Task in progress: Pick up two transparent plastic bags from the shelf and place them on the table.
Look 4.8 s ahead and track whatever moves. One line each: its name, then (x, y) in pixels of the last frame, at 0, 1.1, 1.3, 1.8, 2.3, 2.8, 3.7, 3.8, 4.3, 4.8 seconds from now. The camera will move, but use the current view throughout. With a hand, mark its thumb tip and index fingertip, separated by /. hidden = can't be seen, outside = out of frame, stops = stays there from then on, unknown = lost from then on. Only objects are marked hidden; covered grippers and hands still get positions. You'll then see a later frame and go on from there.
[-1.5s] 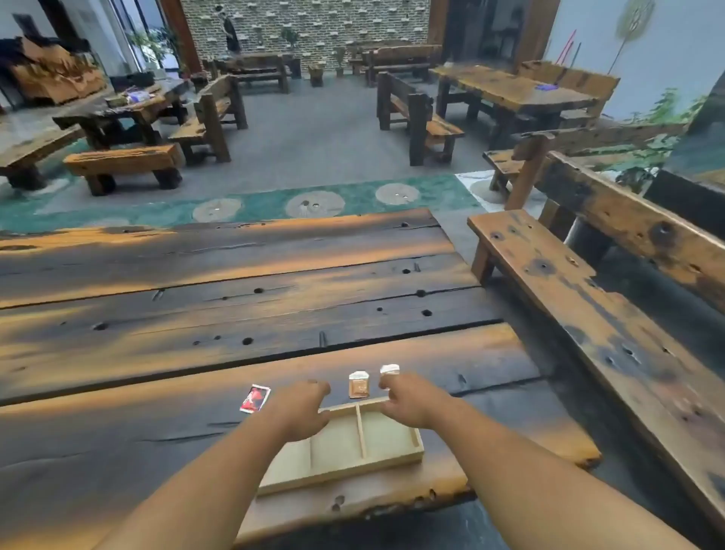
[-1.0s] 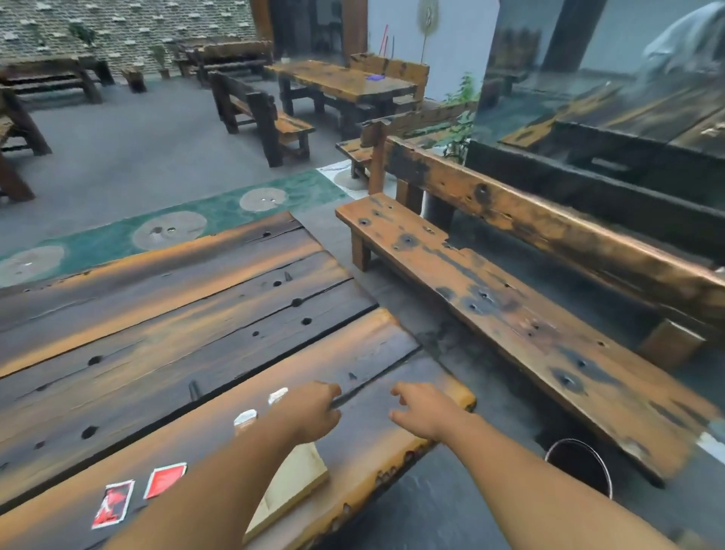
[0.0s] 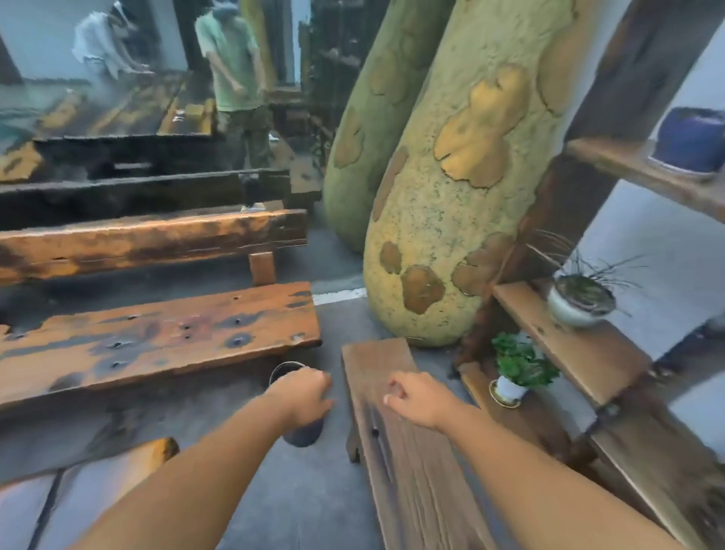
clear zip bag for brown packets: hidden outside outside outside outside outside outside outside (588, 205) (282, 182)
clear zip bag of red packets: hidden outside outside outside outside outside outside outside outside (411, 179)
bunch of brown and white packets: hidden outside outside outside outside outside outside outside (550, 236) (284, 205)
left hand: (330, 400)/(324, 396) outside outside outside outside outside outside outside (635, 159)/(579, 162) (323, 124)/(283, 137)
right hand: (385, 397)/(392, 391) outside outside outside outside outside outside outside (713, 161)/outside (369, 119)/(405, 134)

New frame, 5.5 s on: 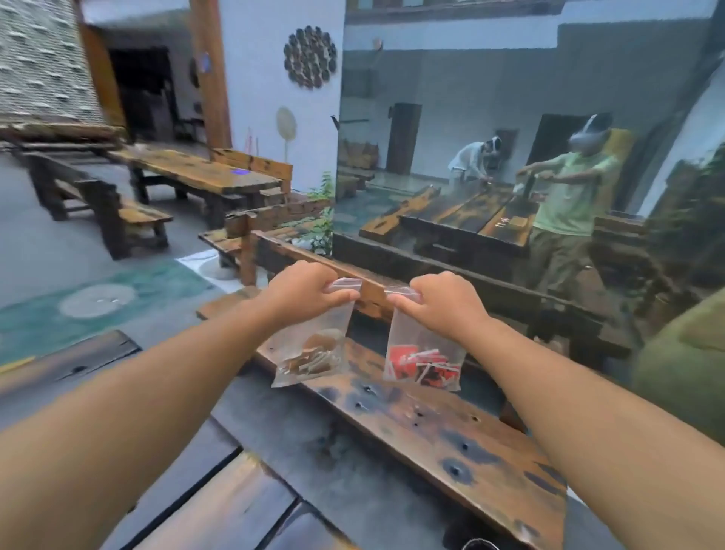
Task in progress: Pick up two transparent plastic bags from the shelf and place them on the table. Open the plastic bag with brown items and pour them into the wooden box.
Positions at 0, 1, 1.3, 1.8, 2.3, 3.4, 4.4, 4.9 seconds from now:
clear zip bag for brown packets: (313, 338) outside outside outside outside outside outside outside
clear zip bag of red packets: (424, 346) (295, 487) outside outside outside outside (252, 549) (252, 549)
bunch of brown and white packets: (309, 358) outside outside outside outside outside outside outside
left hand: (358, 292)/(320, 301) (240, 488)/(204, 540) (252, 548)/outside outside outside outside outside outside
right hand: (387, 293)/(423, 307) (256, 472)/(291, 460) (252, 549)/(294, 526) outside/(252, 539) (192, 547)/(223, 525) outside/(189, 533) outside outside

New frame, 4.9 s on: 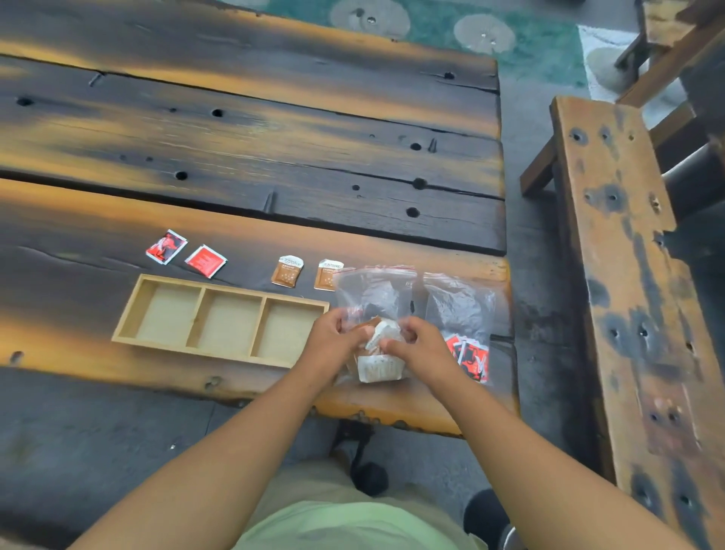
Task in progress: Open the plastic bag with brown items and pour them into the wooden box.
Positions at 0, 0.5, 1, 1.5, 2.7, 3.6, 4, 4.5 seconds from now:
clear zip bag for brown packets: (374, 320) (302, 382) (180, 340) (90, 305) (114, 337) (135, 326) (134, 332) (128, 334)
bunch of brown and white packets: (377, 353) (312, 419) (179, 380) (84, 345) (107, 358) (127, 349) (122, 361) (111, 363)
left hand: (370, 333)/(368, 320) (303, 390)/(290, 359) (164, 343)/(163, 301) (85, 323)/(99, 286) (131, 296)/(126, 292) (149, 284)/(152, 300) (156, 293)/(149, 309) (139, 311)/(124, 325)
right hand: (381, 345)/(387, 335) (315, 398)/(322, 380) (199, 299)/(216, 293) (130, 253)/(115, 254) (136, 274)/(140, 303) (150, 298)/(150, 314) (138, 315)/(145, 323) (151, 313)/(127, 326)

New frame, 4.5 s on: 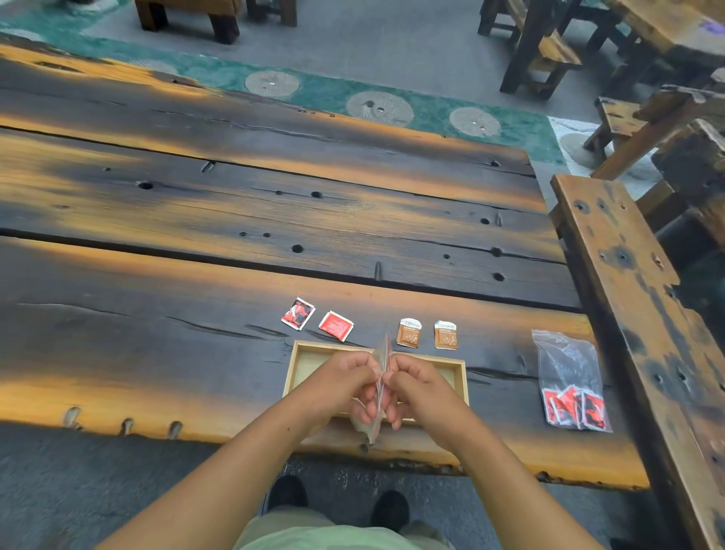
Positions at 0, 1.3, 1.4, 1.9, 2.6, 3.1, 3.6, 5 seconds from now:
clear zip bag for brown packets: (376, 395) (373, 359) (376, 348) (358, 307) (349, 309) (334, 361) (330, 403) (309, 397)
bunch of brown and white packets: (367, 422) (369, 383) (375, 375) (331, 342) (322, 347) (322, 400) (317, 430) (291, 409)
left hand: (377, 373)/(382, 386) (359, 335)/(351, 330) (369, 349)/(357, 303) (368, 306)/(364, 232) (359, 254)/(368, 254) (335, 298)/(358, 301) (329, 352)/(353, 376) unknown
right hand: (385, 375)/(377, 388) (413, 339)/(410, 347) (407, 328)/(405, 336) (414, 286)/(418, 300) (371, 304)/(358, 285) (338, 386)/(336, 377) (329, 414)/(322, 414) (311, 394)/(298, 408)

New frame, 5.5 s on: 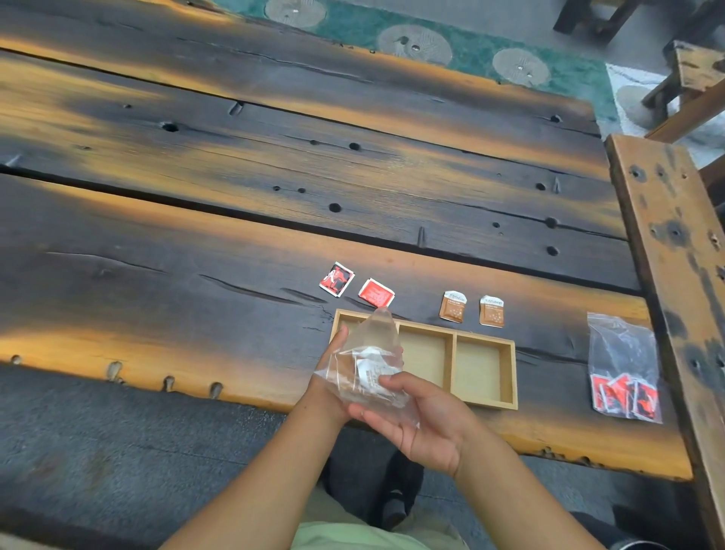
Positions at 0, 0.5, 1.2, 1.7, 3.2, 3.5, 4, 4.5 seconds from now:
clear zip bag for brown packets: (368, 369) (362, 363) (357, 370) (354, 378) (477, 351) (613, 357) (668, 354) (630, 348)
bunch of brown and white packets: (367, 375) (366, 372) (374, 366) (359, 351) stops
right hand: (372, 389)/(358, 384) (374, 397)/(355, 394) (371, 415)/(360, 396) (374, 416)/(363, 397) (445, 424)/(427, 386) (532, 419)/(514, 397) (575, 414)/(579, 421) (567, 406)/(581, 419)

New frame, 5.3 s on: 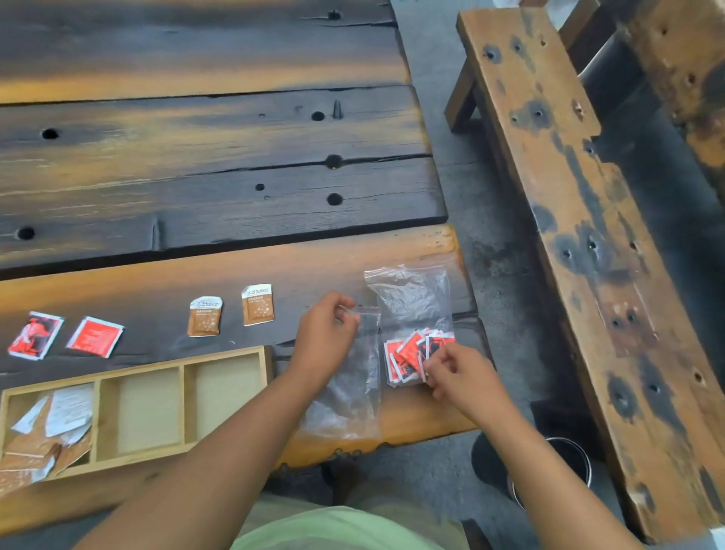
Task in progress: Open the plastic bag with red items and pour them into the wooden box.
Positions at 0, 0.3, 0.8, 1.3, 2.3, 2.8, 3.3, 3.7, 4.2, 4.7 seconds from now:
clear zip bag of red packets: (412, 324) (414, 325) (422, 328) (389, 318) (91, 396) (123, 425) (128, 463) (109, 482) (98, 485) (78, 498)
left hand: (351, 314)/(355, 306) (384, 338)/(387, 332) (408, 321)/(386, 303) (366, 306)/(373, 305) (52, 431)/(60, 364) (97, 480)/(91, 407) (78, 458)/(111, 449) (84, 443)/(80, 470) (75, 464)/(81, 480) (31, 484)/(34, 509)
right hand: (425, 365)/(431, 374) (452, 332)/(455, 333) (440, 334)/(442, 327) (406, 336)/(408, 329) (55, 350)/(81, 404) (113, 416)/(99, 436) (112, 458)/(115, 487) (82, 480)/(91, 498) (91, 477)/(58, 522) (78, 475)/(23, 525)

